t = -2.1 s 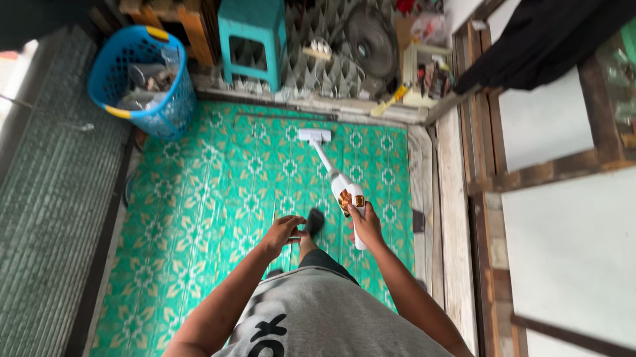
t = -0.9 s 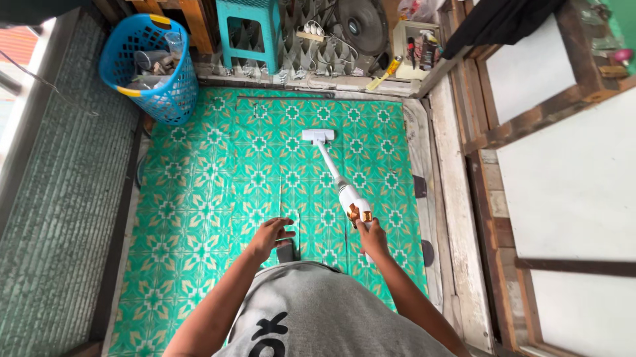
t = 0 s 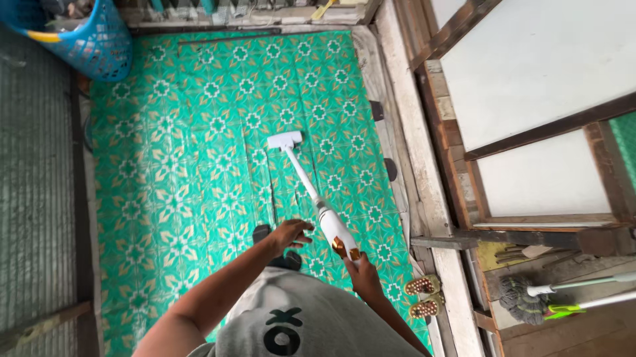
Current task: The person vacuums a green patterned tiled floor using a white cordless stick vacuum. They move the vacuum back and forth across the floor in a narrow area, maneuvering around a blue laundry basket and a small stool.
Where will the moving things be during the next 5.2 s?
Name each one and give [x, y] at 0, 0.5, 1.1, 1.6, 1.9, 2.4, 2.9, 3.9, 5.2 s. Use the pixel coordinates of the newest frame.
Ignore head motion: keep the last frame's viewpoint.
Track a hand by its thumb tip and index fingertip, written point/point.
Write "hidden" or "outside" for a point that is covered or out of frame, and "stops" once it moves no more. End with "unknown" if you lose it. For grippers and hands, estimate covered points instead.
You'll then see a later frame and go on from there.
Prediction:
white cordless stick vacuum: [321, 206] [309, 150] [282, 66] [298, 97] [310, 141] [321, 180] [307, 135] [273, 44] [299, 186]
left hand: [307, 223]/[312, 229] [277, 186]/[283, 193] [234, 110]/[243, 116] [253, 124]/[260, 130] [284, 163]/[291, 170] [296, 203]/[303, 210] [282, 159]/[289, 166] [230, 72]/[240, 79] [270, 204]/[278, 210]
right hand: [345, 260]/[355, 261] [332, 192]/[340, 195] [298, 90]/[308, 97] [317, 125]/[328, 132] [334, 180]/[345, 182] [346, 225]/[355, 227] [326, 171]/[335, 177] [290, 72]/[299, 82] [322, 233]/[332, 236]

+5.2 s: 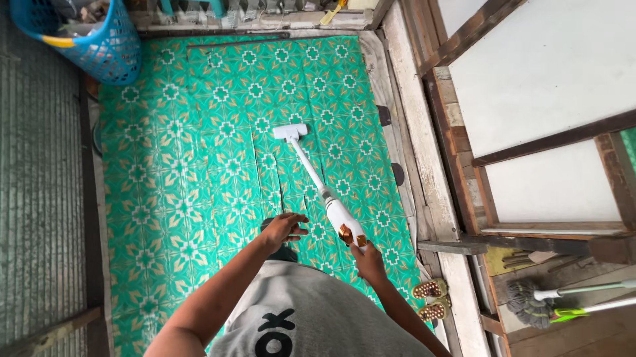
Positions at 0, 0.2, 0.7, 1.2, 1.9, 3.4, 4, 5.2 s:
white cordless stick vacuum: [327, 196] [325, 185] [311, 113] [295, 64] [302, 63] [347, 221] [324, 140] [308, 30]
left hand: [300, 214]/[307, 220] [298, 214]/[305, 220] [275, 144]/[281, 150] [254, 96]/[262, 103] [257, 77]/[265, 87] [334, 233]/[339, 239] [300, 161]/[307, 167] [267, 62]/[276, 71]
right hand: [351, 243]/[359, 245] [349, 231]/[356, 235] [334, 147]/[340, 155] [314, 94]/[321, 105] [323, 93]/[331, 104] [369, 272]/[377, 277] [346, 177]/[352, 186] [326, 56]/[331, 66]

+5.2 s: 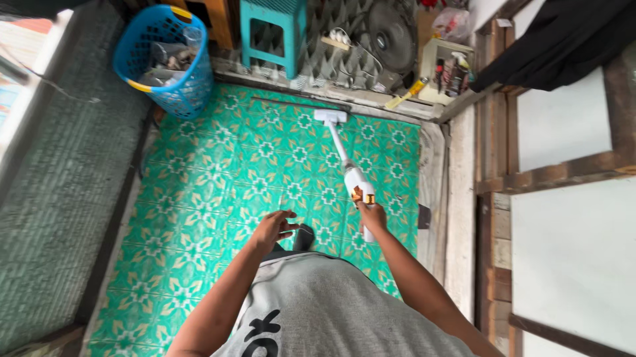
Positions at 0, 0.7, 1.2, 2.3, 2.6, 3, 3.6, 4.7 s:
white cordless stick vacuum: [349, 168] [349, 249] [338, 343] outside outside [335, 291] [349, 195] [327, 270]
left hand: [287, 210]/[295, 216] [293, 280]/[299, 285] outside outside outside [281, 323]/[288, 327] [297, 227]/[303, 233] [256, 306]/[263, 311]
right hand: [359, 201]/[361, 210] [363, 296]/[366, 306] outside outside outside [343, 337]/[349, 338] [360, 229]/[365, 232] [338, 316]/[346, 321]

